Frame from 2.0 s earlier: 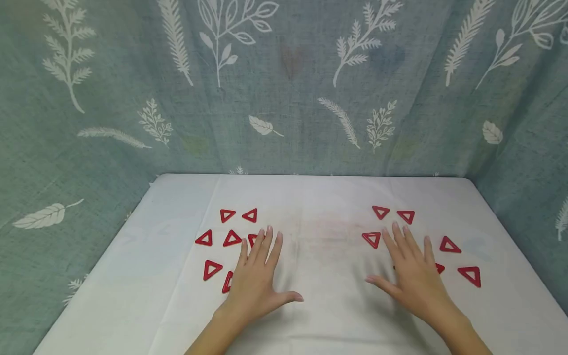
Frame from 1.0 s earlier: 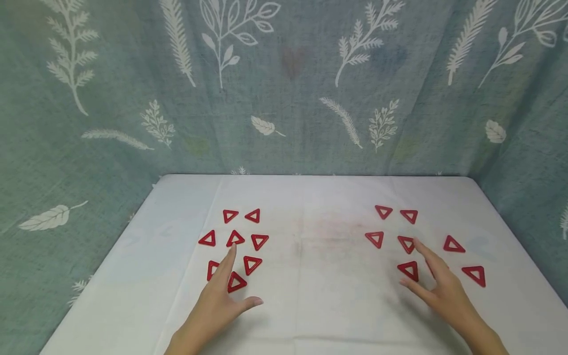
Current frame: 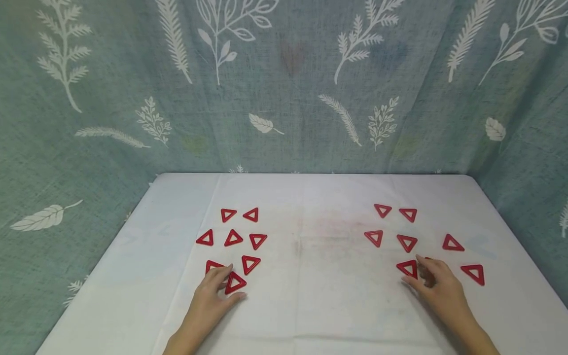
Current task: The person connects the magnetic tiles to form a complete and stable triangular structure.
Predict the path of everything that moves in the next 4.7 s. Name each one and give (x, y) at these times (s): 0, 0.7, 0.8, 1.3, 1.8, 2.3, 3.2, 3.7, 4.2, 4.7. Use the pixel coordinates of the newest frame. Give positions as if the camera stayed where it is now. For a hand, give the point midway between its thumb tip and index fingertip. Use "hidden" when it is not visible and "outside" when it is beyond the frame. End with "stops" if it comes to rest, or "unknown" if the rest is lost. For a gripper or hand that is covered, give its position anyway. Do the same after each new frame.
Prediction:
red and yellow triangular magnetic tile: (234, 282) (236, 284) (236, 284) (240, 286) (248, 288) (259, 284) (285, 276) (296, 269) (303, 265) (310, 260)
red and yellow triangular magnetic tile: (408, 268) (404, 271) (403, 272) (393, 274) (384, 274) (375, 271) (360, 269) (351, 267) (346, 266) (338, 263)
left hand: (230, 278) (229, 283) (228, 284) (230, 287) (237, 290) (250, 285) (277, 276) (287, 270) (294, 265) (300, 260)
right hand: (398, 267) (393, 271) (392, 271) (382, 273) (373, 275) (366, 271) (352, 268) (343, 267) (336, 266) (328, 264)

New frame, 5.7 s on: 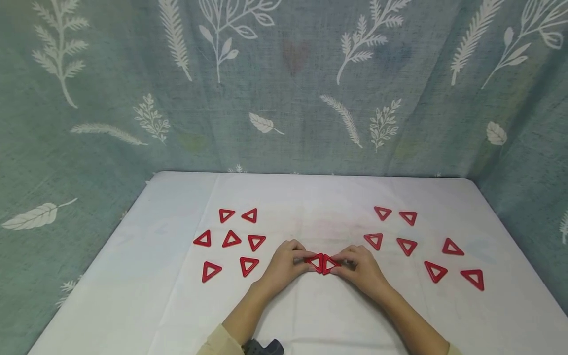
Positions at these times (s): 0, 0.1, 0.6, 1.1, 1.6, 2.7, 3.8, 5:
red and yellow triangular magnetic tile: (374, 241) (374, 241) (374, 241) (374, 241) (374, 241) (373, 240) (356, 248) (339, 257)
right hand: (320, 263) (320, 263) (320, 263) (328, 258) (347, 242) (366, 241) (348, 250) (332, 259)

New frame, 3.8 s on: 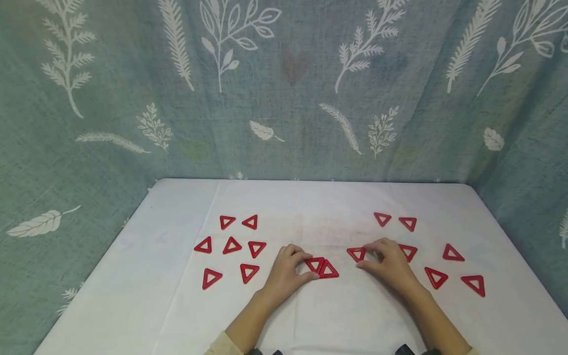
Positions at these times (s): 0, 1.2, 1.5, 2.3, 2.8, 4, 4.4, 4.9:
red and yellow triangular magnetic tile: (357, 253) (340, 263) (340, 263) (339, 263) (338, 261) (334, 255) stops
red and yellow triangular magnetic tile: (408, 251) (408, 251) (408, 251) (408, 251) (408, 251) (403, 254) (395, 258) (392, 262)
right hand: (348, 256) (332, 265) (332, 264) (359, 256) (384, 252) (389, 255) (383, 260) (378, 264)

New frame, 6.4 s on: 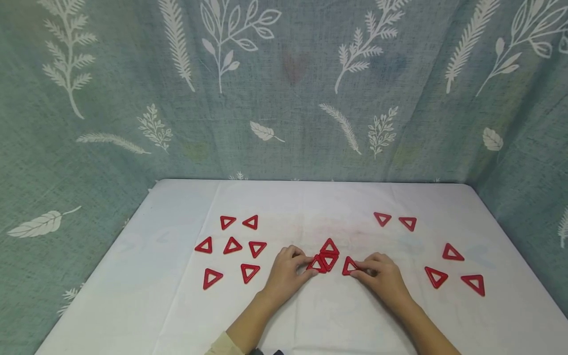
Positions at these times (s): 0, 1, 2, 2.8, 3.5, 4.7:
red and yellow triangular magnetic tile: (317, 264) (320, 268) (320, 286) (325, 288) (325, 288) (330, 286)
red and yellow triangular magnetic tile: (328, 260) (331, 263) (328, 274) (330, 275) (330, 273) (330, 270)
red and yellow triangular magnetic tile: (329, 248) (330, 249) (322, 261) stops
right hand: (342, 268) (336, 268) (335, 273) (331, 272) (329, 273) (334, 265)

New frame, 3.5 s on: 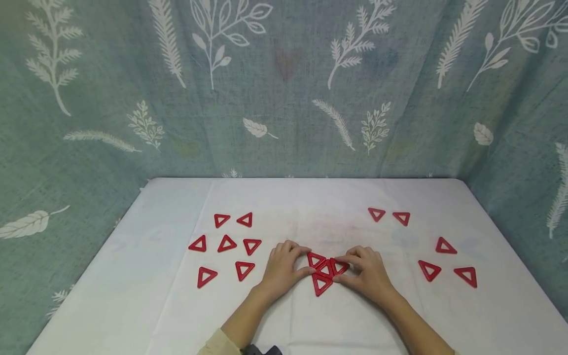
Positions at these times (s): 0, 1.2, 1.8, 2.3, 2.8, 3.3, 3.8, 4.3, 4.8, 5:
red and yellow triangular magnetic tile: (320, 284) (325, 281) (324, 281) (324, 282) (318, 282) (317, 281) (311, 275) (311, 270) stops
red and yellow triangular magnetic tile: (338, 266) (337, 261) (335, 259) (332, 261) (329, 264) (330, 270) stops
left hand: (302, 259) (300, 259) (302, 259) (305, 262) (306, 264) (309, 271) (302, 272) (298, 270) (296, 267) (297, 265)

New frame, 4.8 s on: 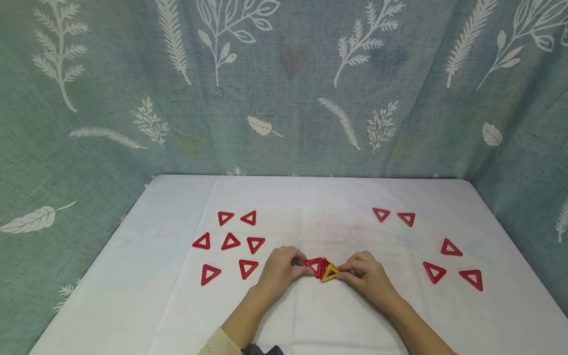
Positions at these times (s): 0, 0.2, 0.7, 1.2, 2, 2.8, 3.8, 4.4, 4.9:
red and yellow triangular magnetic tile: (314, 267) (316, 265) (322, 267) (323, 264) (321, 250) (323, 226) (321, 203) (321, 196) (321, 196)
red and yellow triangular magnetic tile: (326, 270) (326, 270) (327, 271) (327, 268) (325, 254) (326, 229) (324, 206) (324, 199) (324, 199)
red and yellow triangular magnetic tile: (328, 263) (329, 263) (329, 263) (330, 263) (329, 250) (328, 226) (327, 203) (326, 196) (327, 196)
red and yellow triangular magnetic tile: (330, 272) (331, 271) (329, 271) (327, 269) (325, 254) (326, 229) (324, 205) (324, 198) (324, 198)
left hand: (299, 266) (301, 264) (309, 269) (309, 270) (308, 254) (308, 230) (306, 207) (304, 201) (304, 211)
right hand: (327, 273) (327, 273) (327, 273) (325, 272) (322, 257) (321, 233) (320, 209) (321, 201) (325, 209)

